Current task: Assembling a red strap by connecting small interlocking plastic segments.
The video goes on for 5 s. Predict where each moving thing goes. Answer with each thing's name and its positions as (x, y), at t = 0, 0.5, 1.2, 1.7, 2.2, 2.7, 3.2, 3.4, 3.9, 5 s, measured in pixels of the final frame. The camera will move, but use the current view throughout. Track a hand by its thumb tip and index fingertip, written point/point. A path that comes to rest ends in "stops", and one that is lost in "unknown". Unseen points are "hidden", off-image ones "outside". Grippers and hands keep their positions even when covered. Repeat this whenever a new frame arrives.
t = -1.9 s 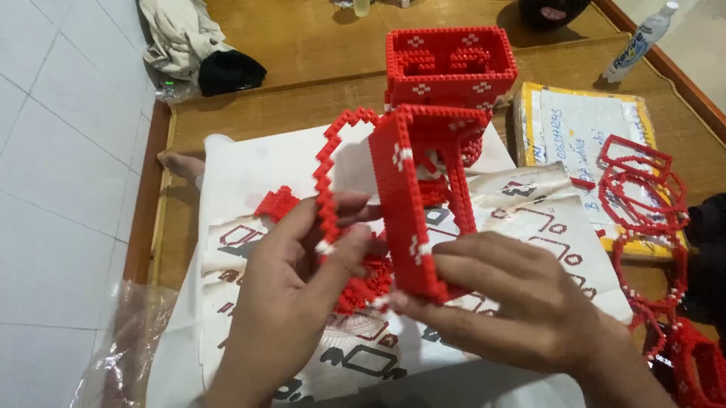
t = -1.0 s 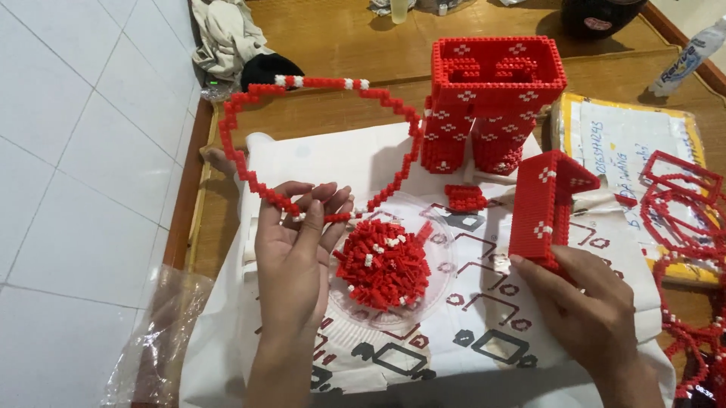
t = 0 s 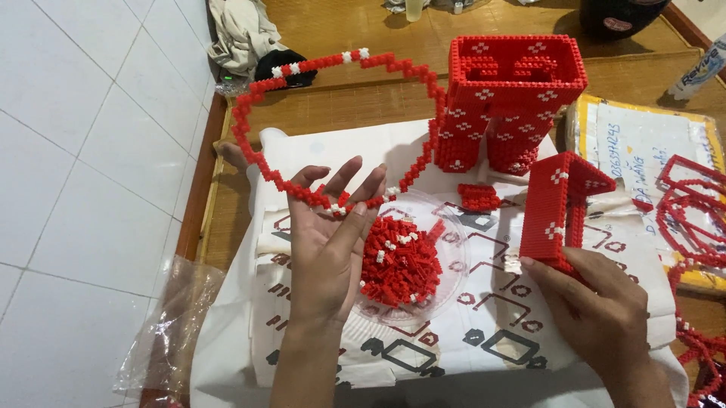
red and white interlocking strap loop: (338, 131) (336, 133) (336, 132) (335, 139) (375, 162) (437, 240) (397, 73) (390, 91) (385, 103) (379, 95)
red block box section with white flowers: (558, 210) (558, 210) (560, 211) (688, 276) (683, 285) (673, 300) stops
left hand: (364, 205)/(328, 174) (362, 205)/(325, 178) (363, 203)/(326, 178) (358, 209)/(323, 184) (368, 233)/(360, 202) (338, 189)/(323, 135) (346, 154)/(342, 151) (361, 181)/(344, 175) (375, 197)/(370, 191) (381, 194)/(373, 181)
right hand: (540, 272)/(531, 261) (540, 273)/(531, 261) (545, 275)/(536, 266) (645, 323)/(685, 266) (674, 187)/(663, 168) (428, 182)/(408, 199) (414, 190)/(387, 170) (394, 176)/(382, 168) (390, 194)/(388, 178) (392, 175)/(381, 166)

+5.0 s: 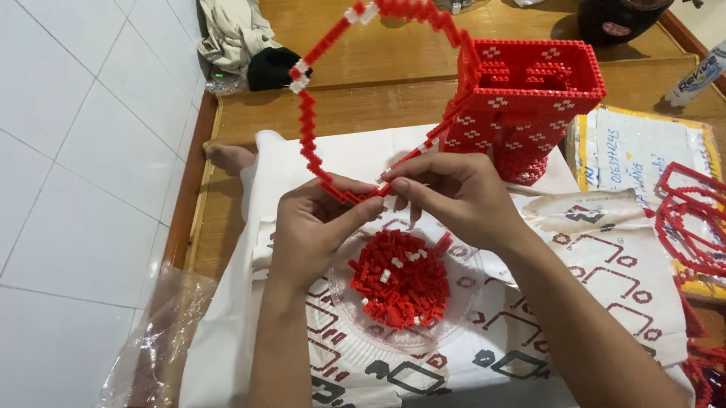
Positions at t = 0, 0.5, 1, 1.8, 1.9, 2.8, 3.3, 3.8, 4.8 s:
red and white interlocking strap loop: (386, 100) (360, 121) (383, 102) (381, 108) (373, 116) (367, 107) (375, 112) (301, 114) (318, 122)
left hand: (386, 206)/(377, 191) (365, 200)/(368, 186) (386, 206)/(377, 190) (390, 209)/(385, 198) (390, 211)/(385, 202) (388, 213)/(383, 195) (388, 230)/(387, 217) (377, 220)/(372, 203) (380, 218)/(375, 208)
right hand: (399, 186)/(387, 176) (400, 232)/(388, 221) (393, 203)/(389, 198) (398, 202)/(388, 192) (399, 206)/(389, 193) (399, 205)/(393, 199) (398, 222)/(400, 214) (408, 248)/(396, 222) (413, 244)/(397, 223)

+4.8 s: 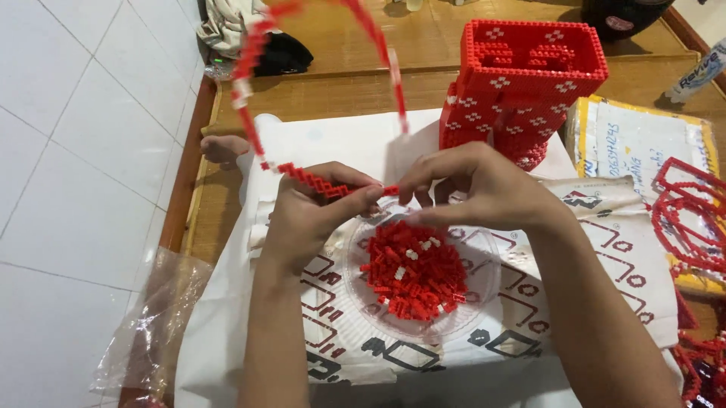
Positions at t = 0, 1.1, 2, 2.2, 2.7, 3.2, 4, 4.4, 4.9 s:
red and white interlocking strap loop: (320, 96) (335, 95) (333, 91) (329, 87) (345, 90) (351, 84) (361, 95) (341, 82) (325, 102)
left hand: (380, 196)/(375, 186) (387, 187)/(380, 178) (389, 188)/(384, 175) (391, 186)/(385, 174) (396, 190)/(390, 175) (400, 186)/(388, 175) (396, 194)/(387, 180) (376, 179)/(379, 168) (394, 182)/(383, 171)
right hand: (412, 222)/(397, 201) (403, 187)/(395, 179) (392, 190)/(386, 186) (395, 187)/(389, 185) (397, 193)/(391, 185) (401, 189)/(391, 179) (404, 182)/(400, 173) (414, 228)/(404, 208) (400, 182)/(392, 174)

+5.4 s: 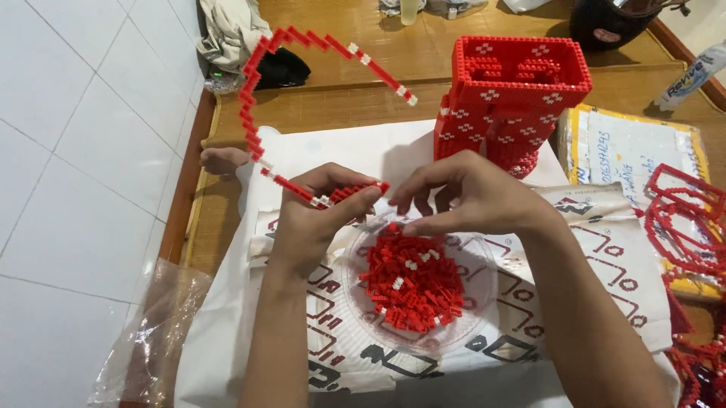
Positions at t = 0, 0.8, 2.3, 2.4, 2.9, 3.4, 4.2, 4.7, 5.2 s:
red and white interlocking strap loop: (318, 113) (333, 114) (354, 107) (360, 107) (360, 106) (359, 105) (352, 100) (369, 107) (365, 94)
left hand: (381, 194)/(372, 180) (393, 210)/(389, 196) (386, 197)/(381, 180) (385, 198)/(378, 185) (385, 193)/(374, 187) (383, 192)/(374, 185) (373, 179)/(374, 175) (387, 188)/(378, 184) (372, 175)/(380, 181)
right hand: (406, 232)/(395, 207) (397, 184)/(393, 177) (394, 199)/(386, 197) (396, 198)/(388, 198) (395, 196)/(387, 193) (399, 190)/(387, 185) (402, 229)/(392, 200) (396, 193)/(391, 182) (408, 228)/(401, 207)

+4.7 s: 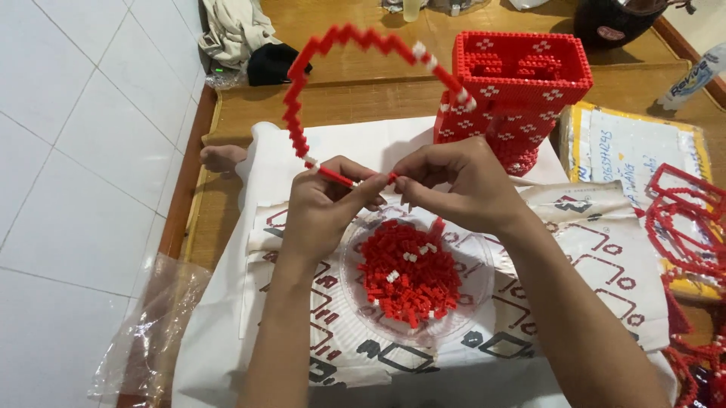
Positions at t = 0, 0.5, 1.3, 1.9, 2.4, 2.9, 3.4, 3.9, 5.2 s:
red and white interlocking strap loop: (369, 102) (364, 88) (380, 96) (385, 98) (357, 84) (377, 91) (382, 105) (340, 100) (365, 98)
left hand: (386, 184)/(377, 179) (371, 170)/(379, 177) (387, 177)/(381, 183) (383, 181)/(375, 184) (374, 176)/(374, 179) (381, 173)/(373, 165) (399, 197)/(402, 192) (389, 180)/(393, 171) (387, 180)/(396, 174)
right hand: (395, 189)/(389, 178) (407, 224)/(400, 203) (393, 190)/(390, 176) (393, 193)/(390, 183) (409, 208)/(404, 198) (387, 188)/(380, 175) (400, 177)/(395, 167) stops

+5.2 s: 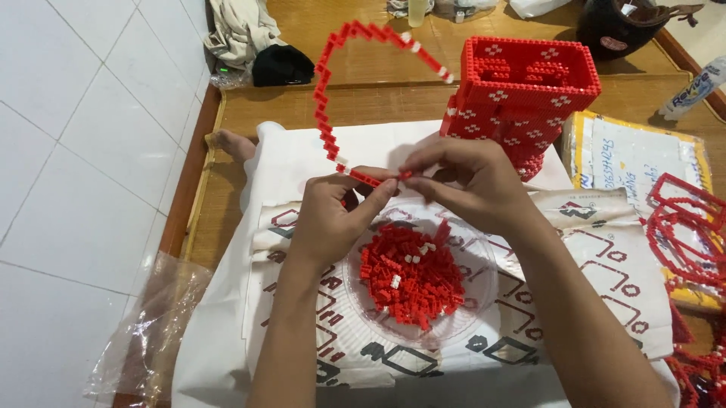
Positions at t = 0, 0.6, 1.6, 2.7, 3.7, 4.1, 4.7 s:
red and white interlocking strap loop: (374, 100) (347, 129) (376, 114) (350, 97) (395, 107) (456, 125) (335, 89)
left hand: (395, 182)/(403, 176) (402, 192)/(400, 185) (399, 208)/(409, 190) (397, 184)/(388, 172) (400, 189)/(386, 178) (398, 185)/(391, 173) (381, 180)/(364, 170)
right hand: (407, 185)/(399, 169) (405, 186)/(399, 182) (430, 201)/(411, 194) (404, 181)/(400, 164) (407, 193)/(396, 185) (400, 202)/(396, 191) (409, 207)/(402, 193)

